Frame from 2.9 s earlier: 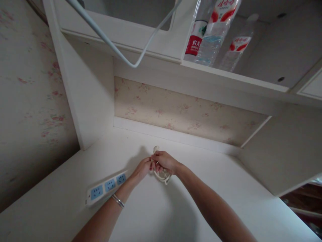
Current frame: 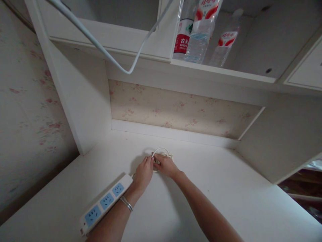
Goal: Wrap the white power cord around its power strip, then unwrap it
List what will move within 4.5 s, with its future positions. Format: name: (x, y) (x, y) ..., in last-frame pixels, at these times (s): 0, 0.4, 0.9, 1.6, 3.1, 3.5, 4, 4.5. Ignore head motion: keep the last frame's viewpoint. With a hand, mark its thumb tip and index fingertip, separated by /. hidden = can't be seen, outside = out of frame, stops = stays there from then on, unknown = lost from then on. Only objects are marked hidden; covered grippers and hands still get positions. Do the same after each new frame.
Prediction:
white power strip with blue sockets: (107, 201) (107, 201) (107, 201) (107, 201) (107, 158) stops
white power cord: (162, 157) (162, 169) (165, 169) (168, 166) (142, 148) stops
left hand: (152, 160)/(154, 159) (152, 159)/(152, 162) (152, 154)/(150, 161) (148, 155)/(145, 160) (130, 138)/(129, 144) (163, 168)/(164, 178) (162, 173)/(165, 179) (162, 174)/(165, 182)
right hand: (155, 164)/(151, 158) (155, 161)/(157, 164) (164, 160)/(166, 164) (177, 158)/(178, 159) (161, 171)/(159, 176) (162, 171)/(161, 181) (161, 176)/(158, 183) (161, 177)/(159, 184)

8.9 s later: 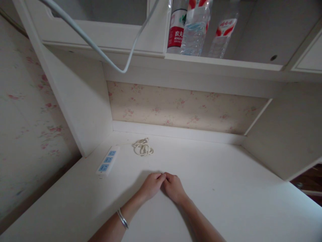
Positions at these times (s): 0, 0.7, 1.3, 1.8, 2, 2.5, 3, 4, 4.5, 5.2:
white power strip with blue sockets: (108, 160) (108, 160) (108, 160) (108, 160) (108, 160) (108, 163) (112, 166) (114, 170) stops
white power cord: (143, 147) (143, 147) (143, 147) (139, 148) (140, 148) (155, 156) (165, 171) (164, 172) stops
left hand: (165, 174)/(167, 182) (165, 175)/(167, 182) (163, 170)/(162, 181) (152, 161)/(151, 171) (151, 160)/(150, 170) (143, 156)/(144, 162) (157, 167)/(158, 158) (161, 170)/(162, 166) (160, 168)/(160, 170) (156, 163)/(157, 171)
right hand: (164, 177)/(161, 183) (164, 177)/(161, 183) (163, 162)/(162, 170) (145, 136)/(146, 139) (144, 139)/(144, 142) (165, 148)/(162, 150) (178, 173)/(173, 165) (173, 171)/(171, 163) (176, 169)/(172, 166) (176, 173)/(172, 170)

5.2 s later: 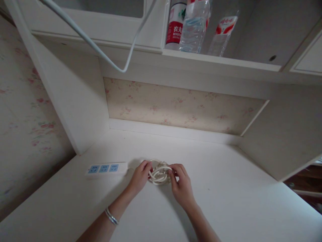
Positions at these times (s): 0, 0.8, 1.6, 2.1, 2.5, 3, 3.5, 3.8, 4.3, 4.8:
white power cord: (159, 173) (159, 171) (158, 173) (159, 172) (161, 170) (163, 169) (164, 164) (163, 163) (163, 164) (165, 164)
left hand: (152, 162)/(152, 170) (151, 162)/(152, 166) (151, 161)/(153, 168) (145, 160)/(148, 163) (150, 163)/(150, 163) (154, 167)/(155, 162) (154, 165)/(150, 165) (157, 168)/(153, 167) (164, 175)/(161, 171) (156, 167)/(155, 168)
right hand: (171, 172)/(167, 169) (170, 170)/(171, 171) (171, 171)/(166, 171) (171, 169)/(167, 167) (174, 168)/(174, 162) (171, 171)/(172, 165) (171, 170)/(168, 178) (167, 172)/(164, 177) (166, 170)/(163, 175) (177, 164)/(172, 167)

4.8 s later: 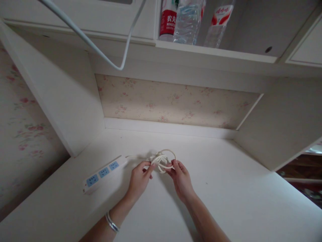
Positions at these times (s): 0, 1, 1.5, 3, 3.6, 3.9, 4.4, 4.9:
white power cord: (164, 161) (160, 171) (162, 175) (157, 178) (158, 172) (158, 173) (160, 173) (163, 164)
left hand: (154, 165)/(153, 166) (150, 169)/(154, 167) (154, 169)/(155, 168) (156, 168)/(158, 172) (157, 166)/(153, 171) (154, 163)/(148, 172) (151, 161)/(147, 170) (141, 156)/(141, 163)
right hand: (175, 161)/(170, 165) (178, 166)/(176, 164) (174, 171)/(172, 170) (164, 174)/(160, 170) (155, 179)/(158, 181) (166, 169)/(164, 175) (174, 161)/(170, 170) (182, 158)/(178, 166)

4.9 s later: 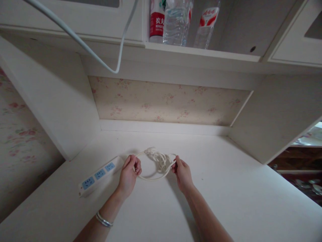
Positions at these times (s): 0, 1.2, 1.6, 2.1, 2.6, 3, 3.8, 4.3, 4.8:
white power cord: (159, 163) (156, 169) (155, 171) (155, 167) (153, 161) (152, 159) (153, 159) stops
left hand: (136, 156)/(136, 163) (144, 165)/(145, 165) (141, 172)/(146, 176) (152, 192)/(151, 193) (155, 175)/(154, 182) (151, 167)/(151, 175) (155, 171)/(158, 177) (155, 171)/(157, 177) (148, 166)/(149, 170)
right hand: (178, 156)/(174, 164) (166, 161)/(164, 165) (168, 164)/(167, 167) (164, 173)/(165, 175) (164, 167)/(161, 161) (157, 178)/(149, 169) (157, 170)/(154, 170) (160, 167)/(156, 169) (176, 157)/(173, 161)

